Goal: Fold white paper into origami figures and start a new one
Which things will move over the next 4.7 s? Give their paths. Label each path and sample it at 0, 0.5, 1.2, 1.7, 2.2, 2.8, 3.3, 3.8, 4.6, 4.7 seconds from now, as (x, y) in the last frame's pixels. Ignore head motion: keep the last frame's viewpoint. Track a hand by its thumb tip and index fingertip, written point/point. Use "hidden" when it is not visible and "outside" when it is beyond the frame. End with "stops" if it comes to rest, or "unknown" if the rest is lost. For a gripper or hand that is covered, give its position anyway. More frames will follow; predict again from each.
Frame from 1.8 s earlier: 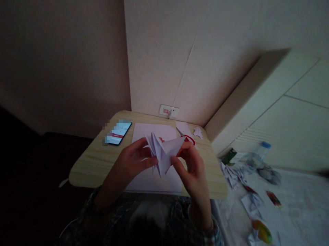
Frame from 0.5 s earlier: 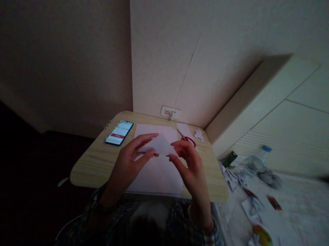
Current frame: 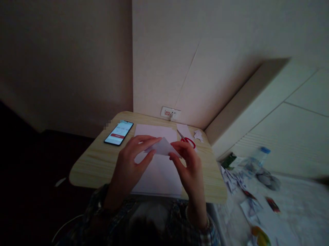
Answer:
white origami paper: (162, 147) (157, 152) (158, 151) (157, 156) (163, 153) (161, 152) (161, 153) (157, 152) (152, 151) (154, 151)
left hand: (154, 149)/(161, 139) (157, 150)/(158, 142) (156, 152)/(158, 149) (156, 151)/(160, 150) (161, 158)/(165, 152) (162, 158)/(162, 148) (161, 159)/(161, 147) (155, 153)/(154, 149) (153, 152)/(153, 138) (153, 154)/(152, 139)
right hand: (171, 153)/(171, 146) (161, 156)/(160, 155) (160, 155)/(163, 148) (161, 155)/(162, 154) (166, 154)/(164, 156) (161, 157)/(165, 153) (163, 156)/(164, 152) (164, 155)/(164, 152) (161, 161)/(155, 155) (162, 161)/(156, 154)

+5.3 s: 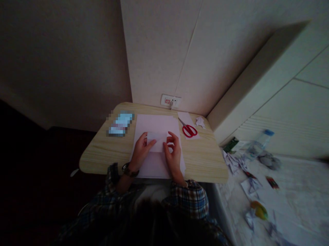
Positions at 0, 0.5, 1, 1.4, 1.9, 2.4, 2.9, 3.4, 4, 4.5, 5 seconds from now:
left hand: (156, 140)/(154, 135) (156, 142)/(153, 132) (154, 139)/(149, 135) (153, 139)/(148, 134) (152, 138)/(148, 135) (155, 141)/(152, 136) (158, 142)/(155, 140) (161, 145)/(160, 142) (162, 146)/(161, 143) stops
right hand: (165, 143)/(168, 133) (167, 144)/(165, 137) (162, 145)/(162, 140) (164, 143)/(164, 142) (162, 144)/(162, 142) (164, 145)/(162, 140) (165, 144)/(163, 144) (165, 143)/(165, 144) (165, 142)/(166, 145) stops

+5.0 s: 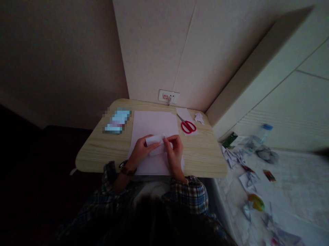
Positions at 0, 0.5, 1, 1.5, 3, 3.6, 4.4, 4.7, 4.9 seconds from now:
white origami paper: (157, 143) (157, 144) (157, 148) (158, 147) (155, 146) (158, 141) (163, 141) stops
left hand: (161, 144)/(159, 141) (162, 146)/(160, 143) (161, 146)/(160, 143) (163, 146)/(159, 148) (157, 138)/(154, 141) (158, 139)/(156, 138) (158, 142)/(160, 135) stops
right hand: (165, 139)/(167, 141) (165, 140)/(166, 141) (164, 140)/(165, 137) (165, 140)/(164, 143) (159, 141)/(160, 149) (159, 141)/(162, 147) (173, 137)/(171, 143) stops

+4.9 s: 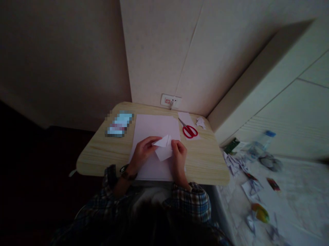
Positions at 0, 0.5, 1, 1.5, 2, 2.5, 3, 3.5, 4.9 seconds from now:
white origami paper: (164, 147) (163, 145) (160, 145) (158, 146) (157, 146) (158, 147) (158, 144) (159, 143) (161, 143)
left hand: (159, 145)/(161, 139) (161, 145)/(158, 144) (159, 143)/(155, 144) (159, 142)/(154, 143) (158, 142)/(153, 144) (158, 143)/(155, 139) (156, 138)/(153, 138) (156, 139)/(152, 141) (160, 142)/(158, 140)
right hand: (173, 142)/(170, 148) (170, 142)/(167, 149) (166, 144)/(164, 149) (165, 144)/(163, 149) (164, 145)/(162, 150) (164, 145)/(162, 151) (161, 145)/(162, 144) (158, 146)/(159, 146) (158, 144)/(158, 143)

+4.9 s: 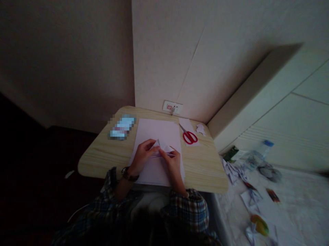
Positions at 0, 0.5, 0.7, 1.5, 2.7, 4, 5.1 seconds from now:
left hand: (162, 147)/(160, 145) (164, 152)/(162, 149) (164, 152)/(162, 148) (164, 149)/(160, 151) (165, 155)/(164, 145) (166, 154)/(163, 147) (166, 154)/(163, 140)
right hand: (160, 149)/(160, 147) (168, 148)/(168, 150) (165, 149)/(167, 154) (166, 148)/(169, 154) (168, 148)/(167, 154) (164, 149)/(165, 153) (174, 146)/(172, 149)

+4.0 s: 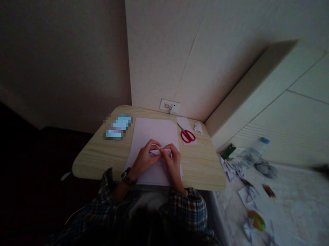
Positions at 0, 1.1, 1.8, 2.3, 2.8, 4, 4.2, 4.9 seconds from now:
white origami paper: (158, 152) (161, 149) (154, 146) (155, 146) (155, 146) (153, 146) (154, 146) (158, 148)
left hand: (164, 153)/(161, 147) (164, 154)/(161, 139) (155, 145)/(155, 140) (156, 145)/(151, 137) (155, 144)/(151, 136) (154, 143)/(150, 141) (155, 144)/(151, 141) (158, 147)/(155, 144)
right hand: (162, 148)/(162, 152) (172, 145)/(170, 149) (162, 149)/(170, 138) (161, 149)/(162, 155) (153, 152)/(151, 160) (163, 149)/(163, 147) (165, 149)/(163, 148) (167, 148)/(166, 149)

